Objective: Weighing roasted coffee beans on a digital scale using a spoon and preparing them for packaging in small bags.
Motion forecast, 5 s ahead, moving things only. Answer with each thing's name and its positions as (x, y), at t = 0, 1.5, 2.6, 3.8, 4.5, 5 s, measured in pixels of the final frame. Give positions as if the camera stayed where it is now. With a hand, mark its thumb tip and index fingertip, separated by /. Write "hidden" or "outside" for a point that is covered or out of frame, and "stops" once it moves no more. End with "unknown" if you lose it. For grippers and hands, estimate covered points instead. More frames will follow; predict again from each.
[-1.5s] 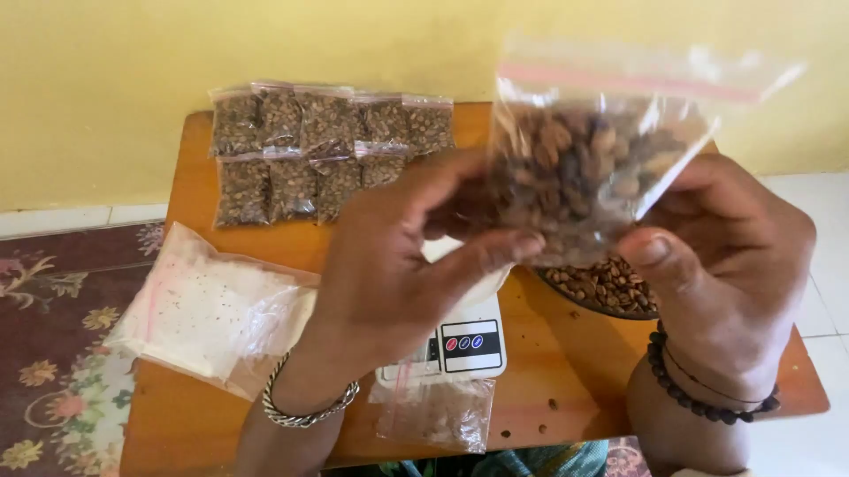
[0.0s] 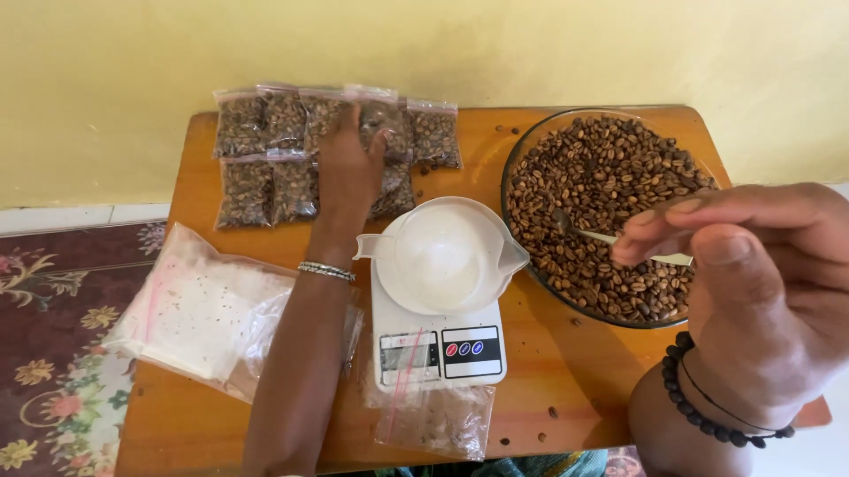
metal spoon: (604, 240) (604, 240) (604, 240) (630, 196) (631, 206) (639, 207)
translucent plastic measuring cup: (447, 254) (447, 254) (447, 254) (456, 267) stops
left hand: (382, 130)/(359, 105) (384, 154)/(375, 149) (376, 76)/(379, 76) (398, 291)/(396, 254) (396, 299)/(394, 266) (400, 299)/(398, 268)
right hand: (719, 228)/(690, 211) (732, 215)/(704, 203) (631, 261)/(618, 215) (672, 166)/(655, 173) (709, 187)/(691, 179) (723, 179)/(698, 176)

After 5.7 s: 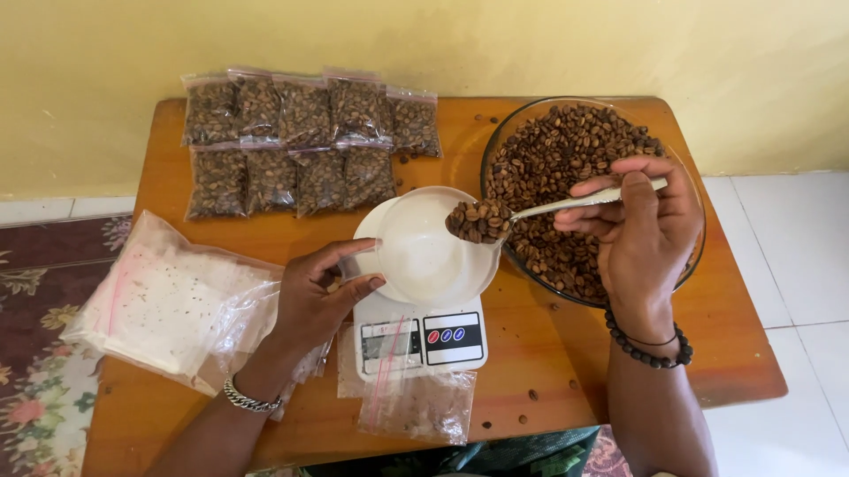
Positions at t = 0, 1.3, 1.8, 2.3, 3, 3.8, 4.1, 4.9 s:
metal spoon: (550, 207) (539, 206) (534, 210) (580, 180) (583, 178) (599, 196) (598, 194) (574, 203)
right hand: (634, 169)/(616, 173) (616, 183)/(600, 182) (605, 191)/(587, 189) (676, 175)/(655, 170) (629, 166)/(607, 168) (674, 167)/(650, 168) (679, 172)/(660, 169) (669, 182)/(649, 172)

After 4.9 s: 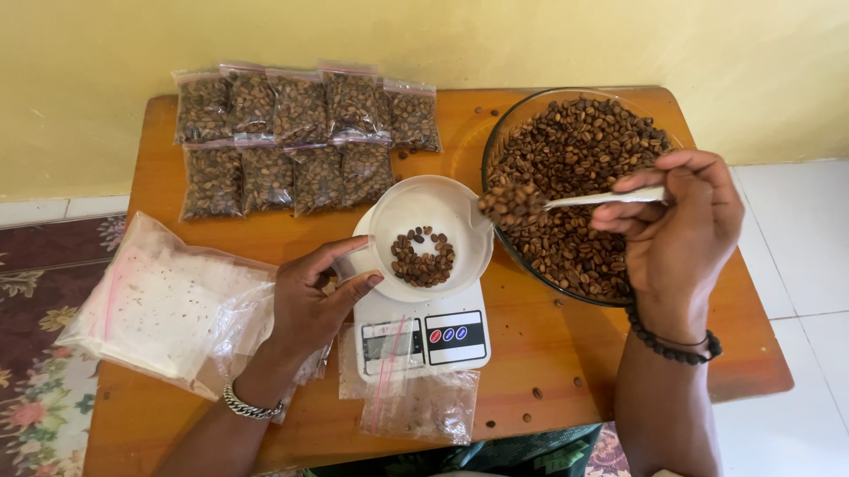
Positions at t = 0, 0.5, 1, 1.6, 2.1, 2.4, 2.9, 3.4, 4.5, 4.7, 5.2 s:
metal spoon: (577, 200) (532, 208) (530, 208) (528, 212) (523, 217) (553, 189) (545, 200) hidden (557, 198) (579, 195) (575, 190)
right hand: (676, 177)/(655, 167) (619, 176)/(601, 176) (616, 178)/(599, 180) (612, 181)/(592, 186) (606, 189)/(588, 189) (683, 182)/(638, 183) (616, 191)/(587, 190) (596, 180)/(588, 199) (599, 189)/(576, 190) (620, 181)/(595, 182) (631, 186)/(609, 194)

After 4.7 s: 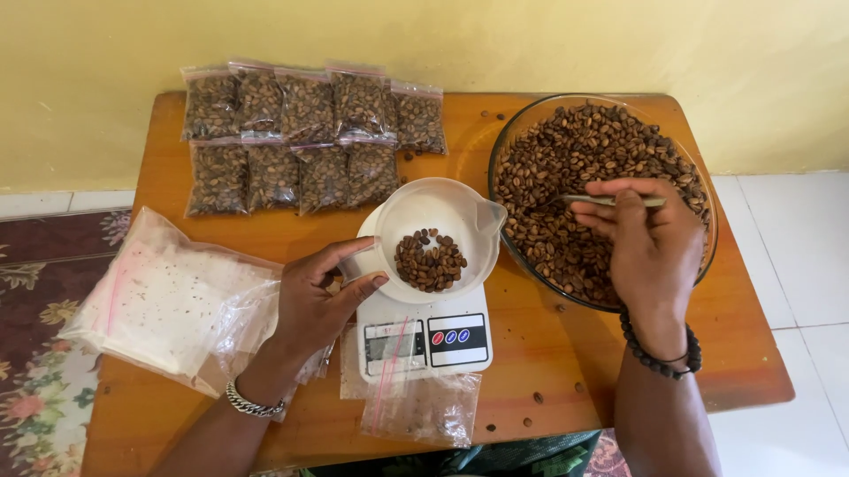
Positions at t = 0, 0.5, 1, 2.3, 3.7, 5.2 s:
metal spoon: (586, 200) (584, 195) (595, 192) (582, 200) (586, 208) (623, 189)
left hand: (380, 279)/(372, 244) (381, 280)/(372, 244) (381, 279)/(372, 244) (381, 279)/(373, 243) (379, 278)/(371, 243) (351, 261)/(348, 222)
right hand: (628, 187)/(603, 188) (640, 193)/(617, 200) (653, 190)/(630, 196) (666, 212)/(644, 220) (692, 231)/(670, 215) (672, 179)/(663, 159)

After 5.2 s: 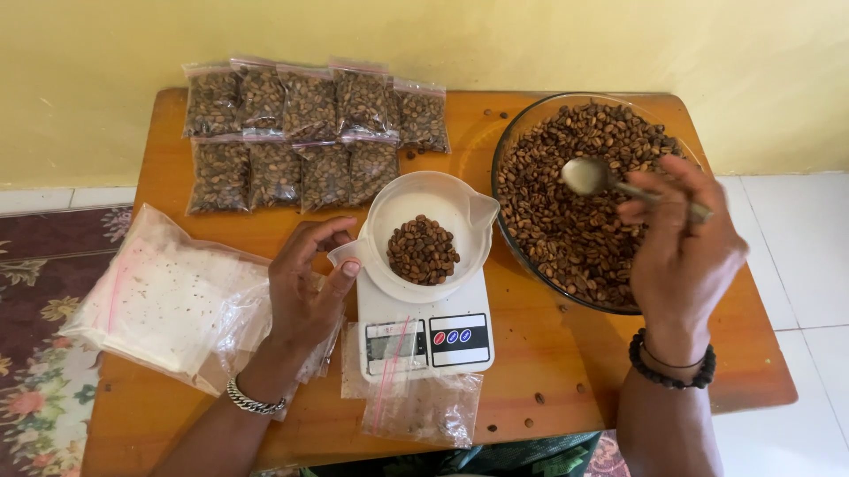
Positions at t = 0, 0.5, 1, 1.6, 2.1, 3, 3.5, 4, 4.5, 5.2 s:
metal spoon: (629, 189) (606, 203) (611, 198) (620, 193) (609, 212) (558, 216) (598, 191) (606, 207) (609, 202) (616, 204)
right hand: (679, 180)/(670, 160) (644, 188)/(626, 168) (673, 188)/(652, 169) (694, 189)/(668, 168) (681, 209)/(656, 169) (632, 216)/(616, 183) (671, 205)/(658, 177) (654, 192)/(626, 181) (678, 188)/(655, 172) (690, 198)/(668, 176)

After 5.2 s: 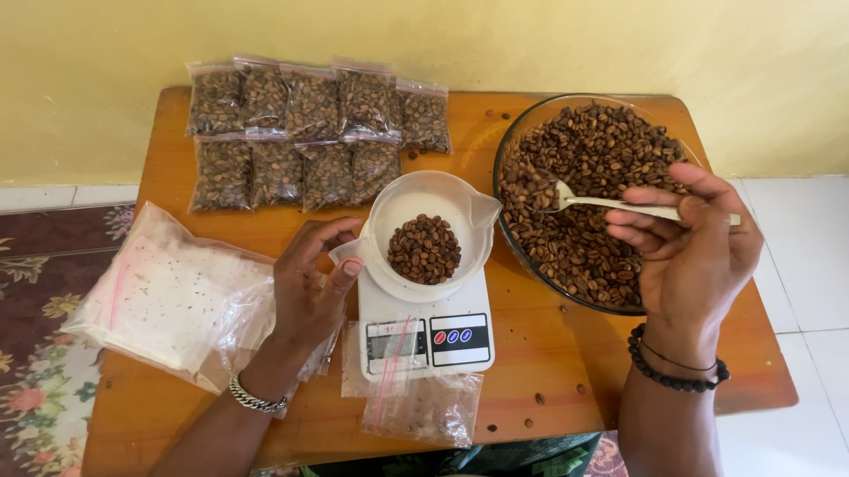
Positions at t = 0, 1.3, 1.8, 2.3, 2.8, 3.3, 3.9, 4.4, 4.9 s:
metal spoon: (617, 204) (554, 219) (567, 215) (588, 226) (584, 226) (584, 226) (605, 235) (570, 256) (570, 256)
small empty clear zip bag: (377, 359) (377, 359) (377, 359) (377, 359) (373, 389) (363, 381) (419, 325) (484, 276) (545, 208)
left hand: (356, 261)/(355, 222) (358, 259)/(357, 222) (356, 259)/(357, 221) (335, 299)/(337, 301) (440, 371)/(427, 319) (419, 339)/(400, 332) (385, 330)/(380, 322) (459, 322)/(444, 279) (500, 232)/(493, 146)
right hand: (692, 198)/(670, 176) (621, 215)/(600, 198) (639, 229)/(623, 209) (649, 207)/(629, 196) (631, 204)/(621, 193) (616, 203)/(620, 193) (579, 210)/(609, 192) (591, 323)/(629, 268) (587, 237)/(550, 234)

